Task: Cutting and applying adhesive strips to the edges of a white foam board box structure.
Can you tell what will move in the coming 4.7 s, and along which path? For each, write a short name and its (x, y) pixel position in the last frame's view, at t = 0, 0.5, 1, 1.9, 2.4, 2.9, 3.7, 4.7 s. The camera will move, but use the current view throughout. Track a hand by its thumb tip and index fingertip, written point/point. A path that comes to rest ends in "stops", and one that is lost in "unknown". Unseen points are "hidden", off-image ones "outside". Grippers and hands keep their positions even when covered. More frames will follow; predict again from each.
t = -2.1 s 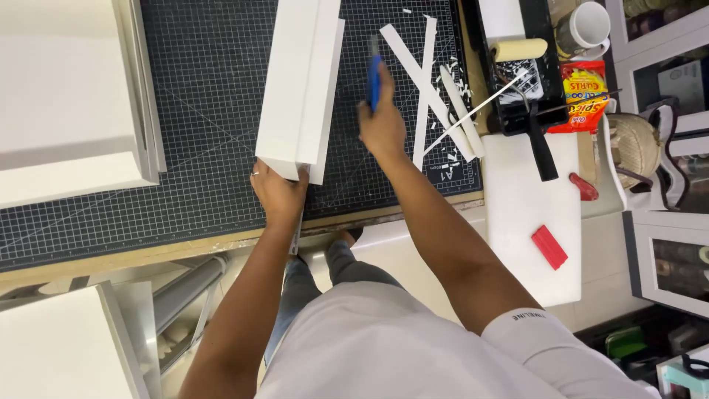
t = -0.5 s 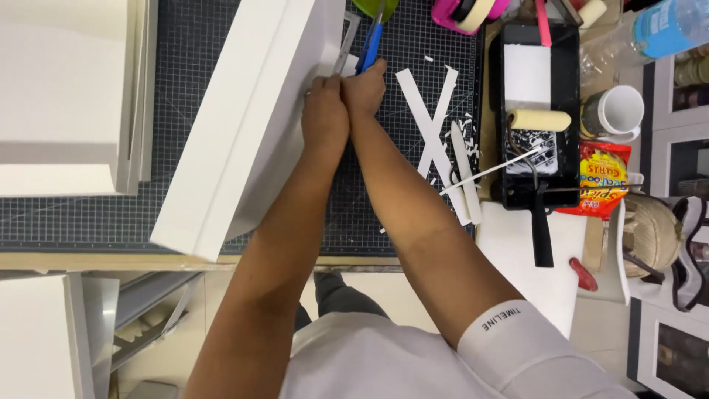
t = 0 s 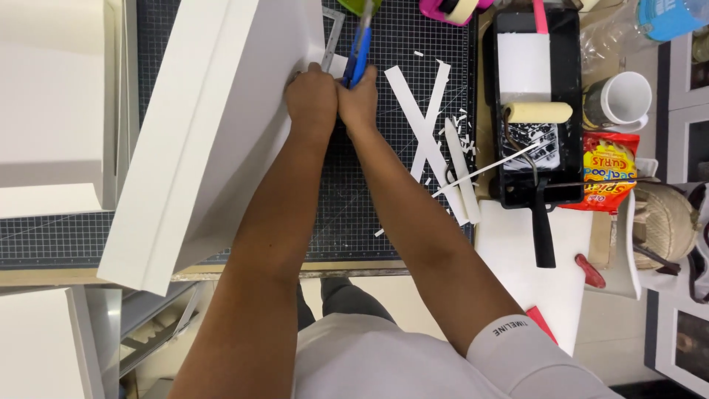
blue utility knife: (359, 50) (344, 100) (336, 111) (397, 140) (329, 135) (316, 168) (436, 186) (370, 293)
metal L-square ruler: (331, 42) (336, 29) (336, 30) (268, 257) (275, 238) (272, 249) (326, 82) (327, 188)
white foam board box: (216, 133) (200, 136) (178, 133) (161, 122) (157, 123) (149, 123) (208, 120) (163, 149)
left hand: (324, 83)/(324, 88) (330, 59)/(331, 59) (324, 67)/(327, 67) (310, 65)/(321, 64) (316, 70)/(326, 52) (316, 70)/(332, 52) (333, 113)/(334, 116) (162, 209)/(98, 186)
right hand: (331, 80)/(348, 72) (325, 118)/(353, 82) (313, 110)/(349, 76) (379, 165)/(417, 135) (321, 155)/(344, 119) (301, 194)/(329, 152) (409, 202)/(455, 183) (334, 292)/(354, 292)

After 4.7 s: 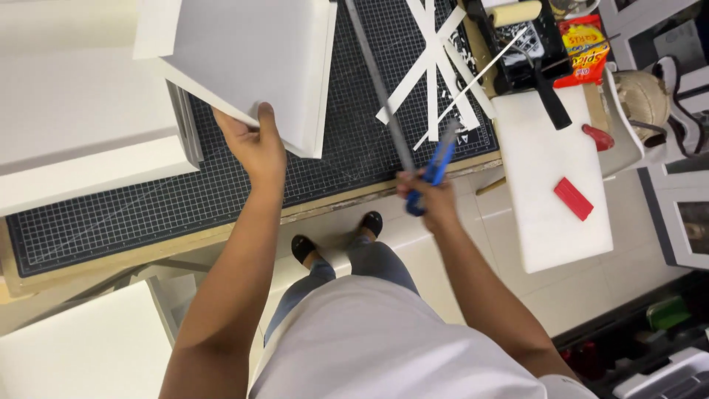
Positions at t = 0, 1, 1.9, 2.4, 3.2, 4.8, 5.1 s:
blue utility knife: (434, 166) (440, 170) (431, 162) (430, 162) (413, 173) (330, 201) (355, 124)
metal L-square ruler: (377, 83) (380, 90) (362, 78) (359, 70) (353, 78) (306, 153) (305, 150)
white foam board box: (249, 61) outside outside (134, 294) stops
white foam board box: (78, 105) (78, 105) (78, 105) (78, 105) (78, 129) hidden hidden
left hand: (263, 104)/(218, 81) outside outside (131, 390)/(155, 370) (21, 164)/(10, 185) unknown
right hand: (403, 176)/(419, 174) (425, 182)/(433, 172) (418, 175)/(427, 164) (416, 176)/(425, 165) (400, 188)/(405, 175) (314, 216)/(325, 192) (336, 141)/(347, 134)

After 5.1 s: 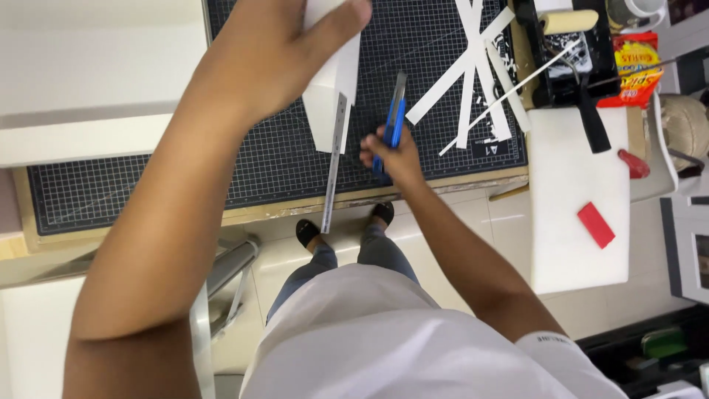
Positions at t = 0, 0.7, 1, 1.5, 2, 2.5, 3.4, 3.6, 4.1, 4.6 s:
blue utility knife: (391, 124) (387, 13) (394, 14) (405, 12) (384, 5) outside (372, 90) (374, 91) hidden hidden
metal L-square ruler: (337, 144) (357, 51) (366, 0) outside outside outside (318, 214) (324, 213) hidden hidden
white foam board box: hidden (309, 52) (298, 63) (285, 77) (276, 87) (249, 85) (214, 82) (228, 76) (220, 87) (245, 77)
right hand: (370, 139)/(381, 133) (369, 31)/(377, 23) (377, 32)/(384, 25) (399, 36)/(414, 10) (364, 31)/(389, 3) (350, 38)/outside (353, 123)/(370, 99) (354, 123)/(369, 100) (339, 186)/(358, 149) (337, 194)/(357, 155)

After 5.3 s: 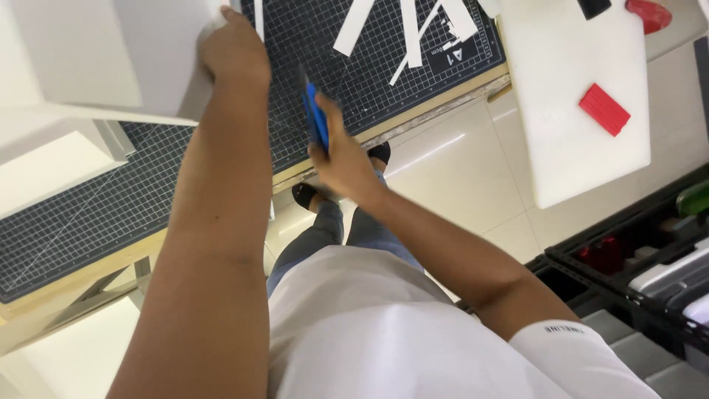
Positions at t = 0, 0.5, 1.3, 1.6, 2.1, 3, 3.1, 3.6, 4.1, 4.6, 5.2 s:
blue utility knife: (316, 111) (415, 26) (404, 120) (500, 131) (485, 129) (489, 99) (496, 93) (370, 152) (306, 148) (274, 162) (351, 61)
metal L-square ruler: (236, 6) (204, 88) (270, 40) (399, 64) outside outside outside (233, 24) (152, 150) (205, 138) (232, 59)
white foam board box: (111, 55) (48, 48) (34, 64) (203, 77) (188, 41) outside outside outside outside (225, 4) (211, 17)
left hand: (248, 65)/(221, 7) (196, 153)/(145, 149) outside outside unknown
right hand: (310, 151)/(320, 98) (382, 76)/(415, 41) (370, 148)/(387, 129) (462, 147)/(478, 128) (456, 141)/(465, 124) (462, 131)/(455, 101) (466, 127)/(459, 96) (340, 181)/(348, 136) (261, 180)/(278, 125) (250, 184)/(268, 162) (320, 83)/(353, 73)

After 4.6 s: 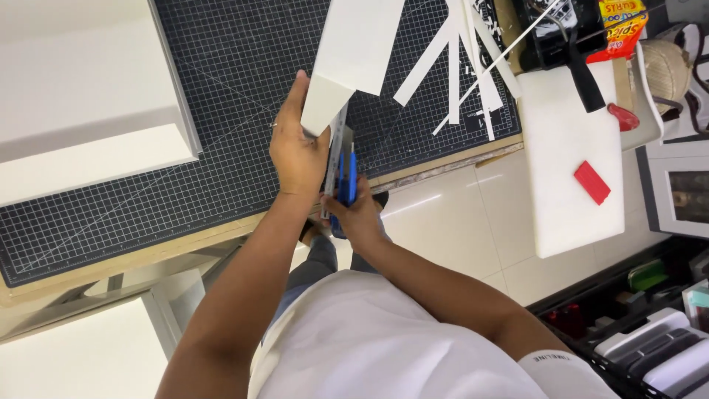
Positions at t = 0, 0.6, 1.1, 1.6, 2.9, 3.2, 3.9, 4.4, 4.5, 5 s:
blue utility knife: (346, 183) (426, 113) (471, 65) hidden outside outside (418, 1) outside outside outside
metal L-square ruler: (335, 150) (342, 97) (348, 91) hidden (368, 6) (363, 0) outside outside stops
white foam board box: (354, 55) (313, 60) (304, 58) (365, 62) (289, 75) (281, 86) (256, 95) (243, 95) (242, 98) (235, 98)
left hand: (322, 115)/(297, 79) (319, 135)/(298, 117) (331, 130)/(305, 118) (339, 137)/(320, 116) (353, 58)/(341, 49) (353, 54)/(352, 44) (356, 26)/outside (355, 19)/outside (355, 15)/outside (363, 11)/outside
right hand: (322, 199)/(338, 182) (402, 125)/(422, 122) (455, 67)/(461, 69) (385, 21)/(386, 24) (364, 35)/(386, 13) (363, 35)/(386, 16) (400, 22)/(411, 19) (374, 14)/outside (372, 13)/outside (360, 24)/outside

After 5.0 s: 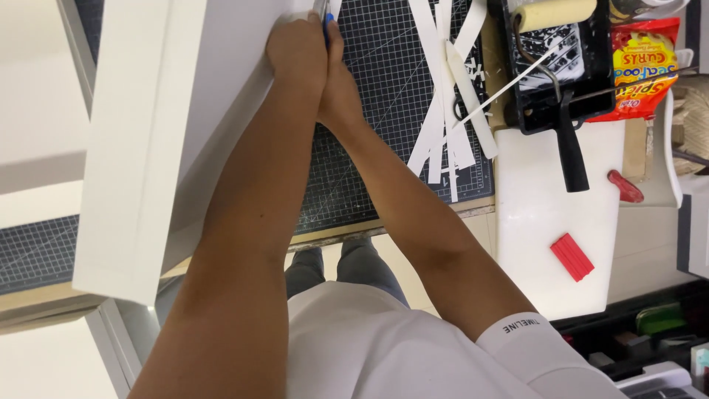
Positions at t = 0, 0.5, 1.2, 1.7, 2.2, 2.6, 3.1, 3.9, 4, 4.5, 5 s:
blue utility knife: (328, 22) hidden hidden hidden (307, 246) (333, 162) (293, 250) (272, 257) (276, 260) (377, 241) (444, 230)
metal L-square ruler: (318, 8) hidden hidden hidden hidden (300, 101) (271, 162) (284, 128) (286, 124) (342, 146) (375, 99)
white foam board box: (166, 133) (143, 125) (141, 119) (154, 111) (186, 109) (214, 108) (153, 177) (213, 147) (214, 160) (159, 248) outside
wide white offcut strip: (336, 9) (336, 9) (336, 9) (336, 9) (336, 9) (316, 113) (408, 128) stops
left hand: (315, 43)/(311, 12) (302, 52)/(308, 46) (302, 93)/(312, 63) (297, 111)/(306, 84) unknown
right hand: (295, 68)/(339, 20) (287, 110)/(329, 70) (272, 196)/(300, 159) (271, 230)/(292, 199) (299, 273)/(317, 227) (335, 189)/(350, 146) (265, 256)/(275, 258) (243, 283)/(250, 261) (246, 285)/(255, 262) (345, 250)/(360, 244) (414, 233)/(430, 231)

